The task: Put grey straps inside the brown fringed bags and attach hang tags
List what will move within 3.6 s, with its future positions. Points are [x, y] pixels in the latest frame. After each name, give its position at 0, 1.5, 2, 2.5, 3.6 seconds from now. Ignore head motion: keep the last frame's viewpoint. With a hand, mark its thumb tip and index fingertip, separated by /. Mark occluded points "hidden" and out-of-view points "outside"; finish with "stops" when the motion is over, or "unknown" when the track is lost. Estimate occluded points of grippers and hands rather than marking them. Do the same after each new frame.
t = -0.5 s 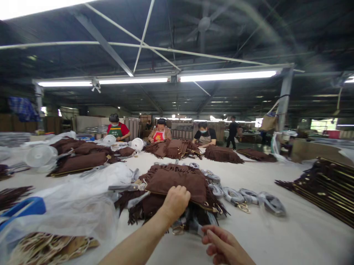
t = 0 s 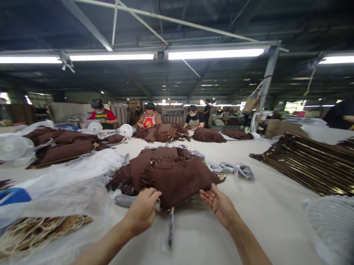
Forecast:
brown fringed bag: [178, 180] [194, 208] [186, 213] [179, 219] [191, 214]
left hand: [153, 209]/[164, 197] [150, 240]/[153, 239] unknown
right hand: [208, 185]/[208, 188] [175, 231]/[171, 227] unknown

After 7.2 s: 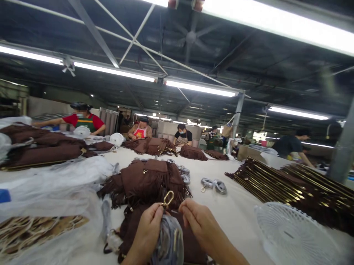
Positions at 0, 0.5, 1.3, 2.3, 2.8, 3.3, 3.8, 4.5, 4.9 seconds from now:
brown fringed bag: [160, 232] [160, 232] [160, 232] [165, 231] [165, 230] stops
coiled grey strap with gold clasp: [169, 239] [170, 245] [168, 255] outside outside outside outside outside outside
left hand: [166, 206]/[169, 215] [167, 214]/[172, 216] [167, 215]/[171, 226] [147, 221]/[145, 230] [146, 209]/[143, 217] [145, 210]/[143, 217] [142, 212]/[144, 214] [140, 215]/[143, 214] [141, 215]/[144, 214]
right hand: [182, 206]/[182, 219] [174, 211]/[171, 219] [171, 215]/[169, 224] [193, 245]/[195, 248] [161, 237]/[157, 245] [153, 235]/[151, 242] [149, 236]/[145, 237] [147, 231]/[145, 234] [148, 230]/[145, 233]

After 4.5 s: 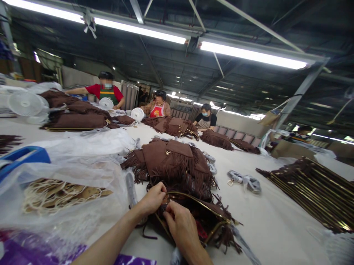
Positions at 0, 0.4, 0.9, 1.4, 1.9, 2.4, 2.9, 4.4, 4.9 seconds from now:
brown fringed bag: [191, 216] [192, 218] [195, 222] [194, 216] stops
coiled grey strap with gold clasp: [177, 257] [176, 259] [176, 243] [176, 237] [178, 243] [178, 230] [176, 235] [172, 239] [176, 236]
left hand: [161, 195]/[165, 195] [162, 195]/[166, 195] [171, 196]/[175, 202] [179, 200]/[175, 208] [185, 212]/[182, 222] [185, 207]/[180, 219] [182, 202]/[176, 206] [174, 201]/[170, 209] unknown
right hand: [169, 214]/[167, 217] [170, 213]/[167, 215] [178, 197]/[178, 202] [183, 190]/[179, 191] [200, 187]/[191, 190] [192, 190]/[184, 190] [184, 197]/[183, 196] [178, 200]/[178, 205] unknown

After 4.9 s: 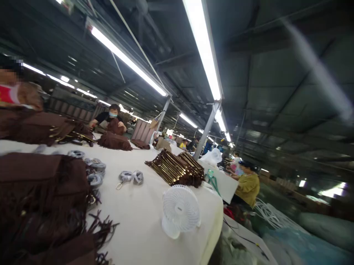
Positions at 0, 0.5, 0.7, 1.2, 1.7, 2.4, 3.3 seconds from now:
brown fringed bag: [55, 252] outside outside outside outside outside outside

